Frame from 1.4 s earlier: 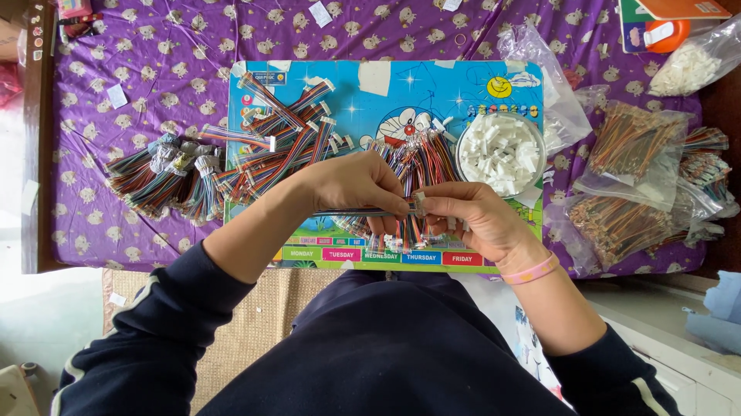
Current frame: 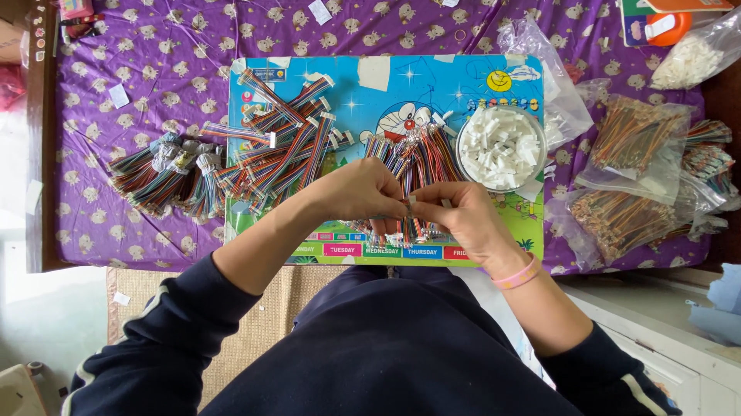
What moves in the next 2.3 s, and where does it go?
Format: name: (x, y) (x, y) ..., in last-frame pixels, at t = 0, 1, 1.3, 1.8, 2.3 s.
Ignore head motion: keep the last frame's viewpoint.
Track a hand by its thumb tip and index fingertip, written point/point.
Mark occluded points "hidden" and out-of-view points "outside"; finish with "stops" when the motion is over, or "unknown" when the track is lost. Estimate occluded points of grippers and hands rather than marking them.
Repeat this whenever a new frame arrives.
multicolored ribbon cable with white connectors: (351, 206) (347, 198) (348, 192) (356, 172) (356, 167)
left hand: (407, 215)/(406, 223) (408, 195)/(401, 214) (406, 192)/(394, 205) (415, 194)/(402, 185) (406, 194)/(396, 192)
right hand: (410, 206)/(408, 199) (414, 200)/(412, 191) (416, 194)/(415, 186) (424, 186)/(423, 181) (421, 187)/(417, 182)

